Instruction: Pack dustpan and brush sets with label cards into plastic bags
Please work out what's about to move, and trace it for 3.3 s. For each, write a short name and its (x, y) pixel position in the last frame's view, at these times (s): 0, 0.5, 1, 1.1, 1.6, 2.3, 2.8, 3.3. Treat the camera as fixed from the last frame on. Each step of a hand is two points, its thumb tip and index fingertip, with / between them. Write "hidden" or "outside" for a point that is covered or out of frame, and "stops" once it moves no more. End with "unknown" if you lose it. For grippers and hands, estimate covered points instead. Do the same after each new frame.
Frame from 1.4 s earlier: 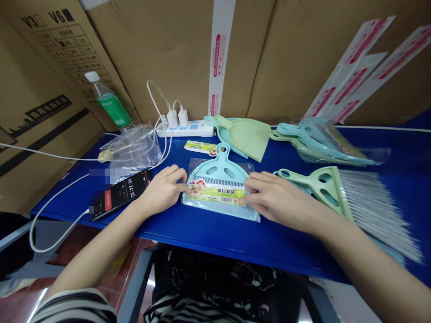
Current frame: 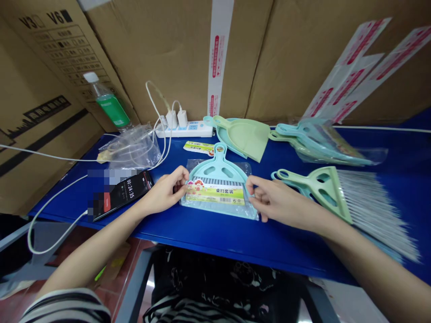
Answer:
left hand: (187, 186)/(186, 185) (192, 189)/(188, 187) (192, 187)/(188, 187) (192, 188)/(188, 188) (192, 192)/(189, 188) (193, 190)/(187, 188) (197, 197)/(189, 197) (197, 224)/(207, 213)
right hand: (252, 201)/(252, 196) (249, 199)/(250, 199) (246, 198)/(251, 200) (244, 193)/(252, 199) (256, 199)/(250, 198) (256, 191)/(254, 196) (253, 182)/(248, 178) (240, 176)/(231, 164)

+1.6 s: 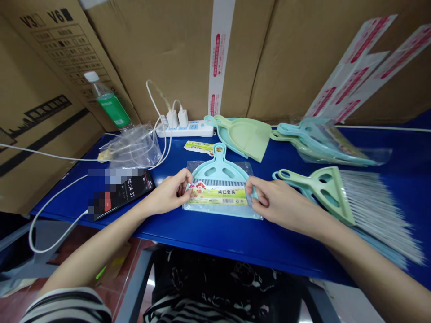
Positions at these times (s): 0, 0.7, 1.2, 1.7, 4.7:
left hand: (192, 192)/(189, 188) (193, 189)/(187, 188) (197, 197)/(189, 197) (197, 224)/(208, 213) (199, 193)/(205, 200)
right hand: (256, 199)/(251, 198) (257, 191)/(254, 196) (254, 182)/(249, 178) (241, 176)/(232, 164) unknown

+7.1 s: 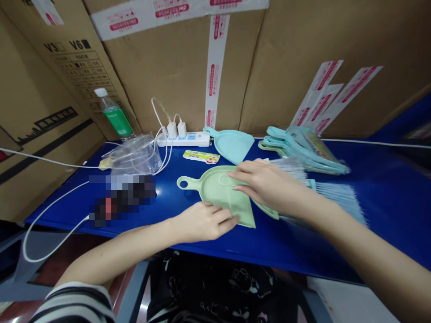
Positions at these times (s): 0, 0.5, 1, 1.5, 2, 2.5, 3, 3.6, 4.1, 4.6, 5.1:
green dustpan: (224, 192) (226, 198) (225, 197) (228, 196) (227, 196) (227, 196) (227, 197) (216, 201) stops
green brush with gray bristles: (268, 187) (231, 192) (227, 197) (228, 194) (227, 194) (227, 194) (225, 196) (215, 200) stops
yellow label card: (201, 157) (201, 157) (201, 157) (201, 157) (201, 157) (201, 157) (201, 157) (201, 157) (199, 157) (204, 156) (217, 165)
left hand: (227, 218)/(234, 217) (204, 194)/(205, 200) (198, 182)/(194, 191) (200, 183)/(202, 189) (202, 186)/(204, 189) (204, 190)/(205, 189) (202, 190)/(204, 189) (190, 190)/(189, 195) (188, 192)/(185, 196) stops
right hand: (233, 185)/(227, 182) (207, 187)/(200, 184) (208, 197)/(203, 181) (214, 205)/(203, 180) (211, 201)/(198, 183) unknown

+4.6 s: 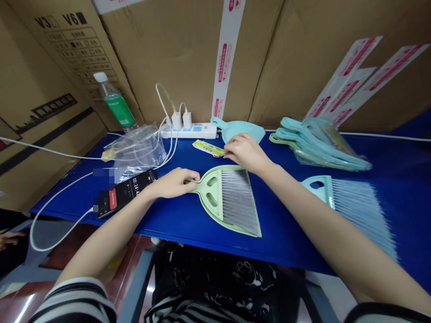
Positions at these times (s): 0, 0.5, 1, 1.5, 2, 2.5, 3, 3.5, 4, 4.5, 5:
green dustpan: (225, 197) (225, 197) (225, 197) (225, 197) (225, 197) (225, 197) (226, 197) (226, 197) (230, 191) (223, 181) (225, 178)
green brush with gray bristles: (224, 196) (224, 195) (224, 195) (224, 195) (224, 196) (224, 195) (224, 196) (224, 196) (226, 189) (220, 181) (222, 177)
blue brush: (332, 200) (332, 200) (332, 200) (332, 200) (332, 200) (332, 200) (338, 198) (350, 200) stops
yellow label card: (211, 148) (227, 158) (236, 186) (236, 195) (241, 198) (240, 197) (240, 197) (240, 197) (246, 190) (237, 183) (239, 181)
left hand: (196, 185)/(192, 190) (197, 185)/(191, 190) (198, 185)/(192, 190) (199, 185)/(192, 190) (197, 185)/(192, 190) (197, 185)/(192, 190) (197, 186)/(191, 191) (196, 185)/(191, 190) (203, 177)/(190, 186) (191, 163)/(183, 175) (156, 159)/(165, 152)
right hand: (223, 154)/(222, 157) (237, 163)/(235, 170) (235, 206)/(231, 210) (236, 217)/(222, 178) (241, 220)/(225, 178) (255, 183)/(248, 173) (289, 178)/(265, 175) (281, 177)/(259, 170) (246, 168)/(237, 147) (236, 176)/(225, 161) (239, 173)/(228, 158)

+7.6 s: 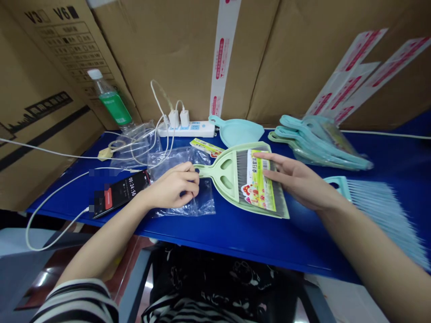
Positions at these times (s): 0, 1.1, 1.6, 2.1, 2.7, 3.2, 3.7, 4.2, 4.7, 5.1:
green dustpan: (244, 178) (231, 180) (226, 183) (221, 184) (211, 185) (210, 184) (208, 184) (200, 183) (199, 183) (202, 184)
green brush with gray bristles: (238, 176) (227, 178) (223, 181) (219, 183) (210, 184) (208, 184) (206, 183) (198, 181) stops
yellow label card: (260, 180) (244, 182) (242, 186) (236, 190) (228, 188) (225, 186) (221, 185) (214, 184) stops
clear plastic bag: (183, 184) (196, 180) (203, 183) (203, 185) (205, 187) (206, 187) (206, 186) (207, 188) (208, 190) (211, 193)
left hand: (193, 189)/(192, 202) (169, 162)/(170, 165) (180, 169)/(183, 173) (177, 170)/(178, 176) (170, 166)/(169, 170) (166, 166)/(167, 169) (164, 167)/(165, 170) (154, 167)/(158, 166) (167, 163)/(173, 162) (202, 209)/(202, 201)
right hand: (256, 171)/(246, 156) (246, 173)/(237, 159) (244, 177)/(233, 164) (235, 188)/(228, 170) (237, 183)/(230, 168) (229, 195)/(222, 179) (231, 188)/(225, 178) (232, 189)/(224, 177) (242, 176)/(232, 168) (247, 178)/(236, 179)

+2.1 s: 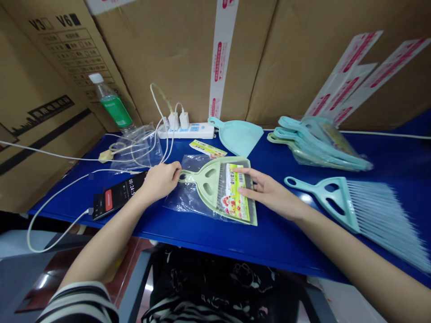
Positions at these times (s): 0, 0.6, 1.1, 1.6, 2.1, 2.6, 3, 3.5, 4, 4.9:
green dustpan: (220, 186) (210, 186) (209, 186) (207, 185) (199, 185) (198, 185) (201, 186) (207, 187) (213, 185) (221, 180)
green brush with gray bristles: (218, 185) (210, 185) (207, 185) (205, 184) (198, 183) (197, 183) (200, 183) (205, 184) (211, 182) (221, 175)
yellow label card: (235, 191) (227, 190) (224, 188) (220, 186) (213, 186) (212, 187) (213, 189) (217, 194) (219, 193) (223, 188)
clear plastic bag: (202, 187) (204, 189) (205, 189) (205, 188) (206, 189) (207, 192) (211, 195) (215, 200) (220, 198) (222, 192)
left hand: (176, 172)/(178, 178) (169, 168)/(169, 171) (166, 168)/(166, 171) (163, 169)/(164, 172) (154, 169)/(158, 168) (166, 165)/(172, 164) (201, 211)/(201, 203) (196, 216)/(204, 226) (194, 206)/(197, 219) (184, 180)/(191, 188)
right hand: (234, 190)/(227, 172) (236, 185)/(229, 169) (228, 196)/(221, 180) (230, 189)/(225, 180) (232, 191)/(224, 178) (241, 178)/(231, 169) (246, 179)/(235, 180) (247, 176)/(242, 174) (251, 184)/(244, 180) (256, 210)/(261, 208)

